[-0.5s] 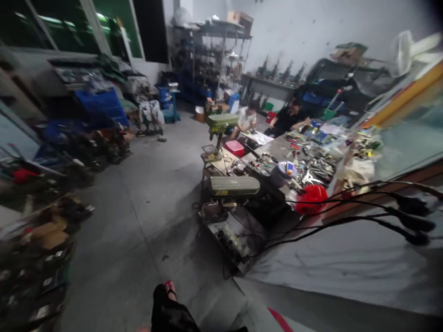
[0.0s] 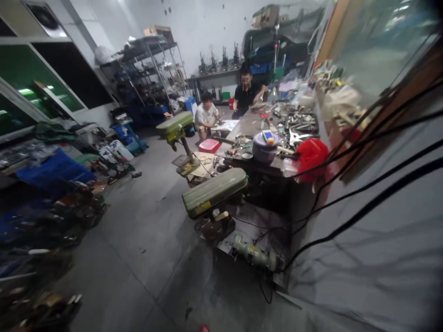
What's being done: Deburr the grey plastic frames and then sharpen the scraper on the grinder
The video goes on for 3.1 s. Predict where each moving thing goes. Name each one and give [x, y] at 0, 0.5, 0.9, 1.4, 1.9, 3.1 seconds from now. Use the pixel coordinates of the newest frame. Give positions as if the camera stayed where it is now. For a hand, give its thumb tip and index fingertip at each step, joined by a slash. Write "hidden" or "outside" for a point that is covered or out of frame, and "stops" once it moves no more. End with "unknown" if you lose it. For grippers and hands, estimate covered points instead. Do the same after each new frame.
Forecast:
thin metal scraper with dark handle: hidden [249, 326] [258, 291] [245, 281] [243, 283] [248, 281]

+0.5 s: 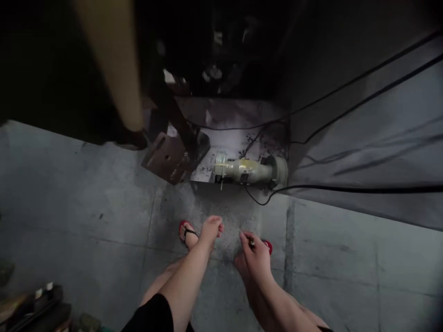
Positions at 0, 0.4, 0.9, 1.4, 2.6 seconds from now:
thin metal scraper with dark handle: [252, 243] [261, 213] [240, 207] [238, 209] [244, 206]
left hand: [226, 214]/[225, 213] [240, 196]/[237, 196] [244, 182]/[241, 188] [243, 182]/[242, 189] [245, 181]/[243, 195]
right hand: [235, 235]/[238, 232] [246, 202]/[241, 203] [228, 205]/[227, 209] [227, 209]/[226, 213] [232, 207]/[231, 209]

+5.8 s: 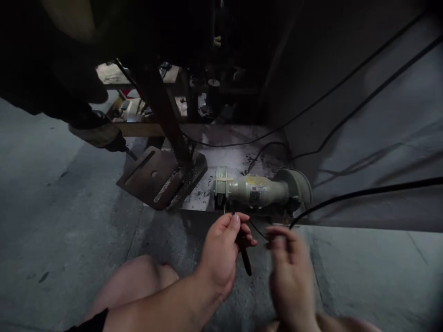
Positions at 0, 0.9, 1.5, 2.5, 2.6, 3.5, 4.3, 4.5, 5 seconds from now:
thin metal scraper with dark handle: [242, 247] [240, 238] [245, 231] [224, 239] [224, 239] [221, 235] [222, 235] [226, 235] [235, 239]
left hand: [243, 212]/[246, 220] [244, 223]/[250, 228] [243, 219]/[251, 221] [227, 220]/[233, 231] [225, 220]/[233, 230] [222, 222]/[230, 230] [224, 223]/[231, 229] [230, 227]/[234, 230] [241, 232]/[240, 232]

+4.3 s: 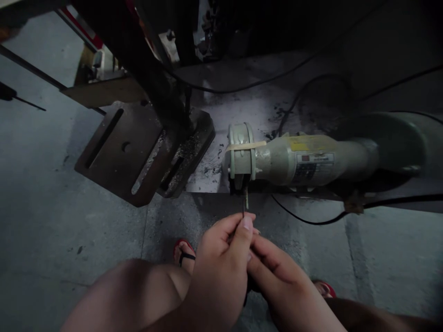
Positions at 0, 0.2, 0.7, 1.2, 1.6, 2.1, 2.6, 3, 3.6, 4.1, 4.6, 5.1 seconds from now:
thin metal scraper with dark handle: [246, 236] [253, 237] [269, 242] [273, 234] [265, 244] [248, 238] [242, 234] [240, 232] stops
left hand: [247, 217]/[258, 223] [259, 224]/[263, 224] [280, 233]/[275, 230] [278, 218]/[282, 225] [267, 216]/[272, 227] [248, 213]/[250, 223] [245, 214]/[247, 216] [243, 213]/[246, 216] stops
right hand: [235, 243]/[221, 236] [236, 245]/[224, 242] [257, 250]/[241, 241] [272, 239]/[262, 239] [253, 242]/[242, 239] [236, 247]/[226, 249] [228, 247]/[221, 252] [227, 245]/[219, 253] [224, 242]/[216, 253] stops

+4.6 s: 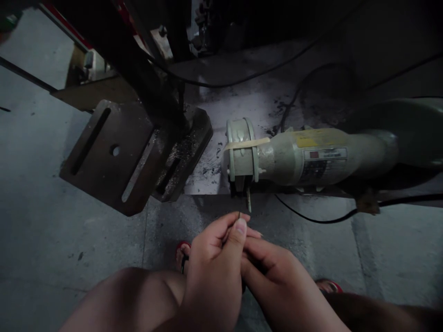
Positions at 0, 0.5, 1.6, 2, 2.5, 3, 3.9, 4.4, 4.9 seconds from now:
thin metal scraper with dark handle: [242, 237] [241, 236] [242, 236] [248, 239] [251, 241] [247, 238] [242, 236] stops
left hand: [244, 216]/[250, 223] [244, 216]/[248, 223] [245, 217]/[249, 222] [256, 228]/[253, 223] [248, 228]/[249, 222] [248, 223]/[241, 218] [240, 222]/[237, 218] stops
right hand: [226, 250]/[217, 264] [225, 250]/[217, 265] [228, 252]/[221, 267] [231, 255]/[226, 261] [234, 253]/[225, 256] [233, 244]/[223, 253] [229, 243]/[221, 256] [226, 242]/[220, 257] [225, 244]/[217, 258]

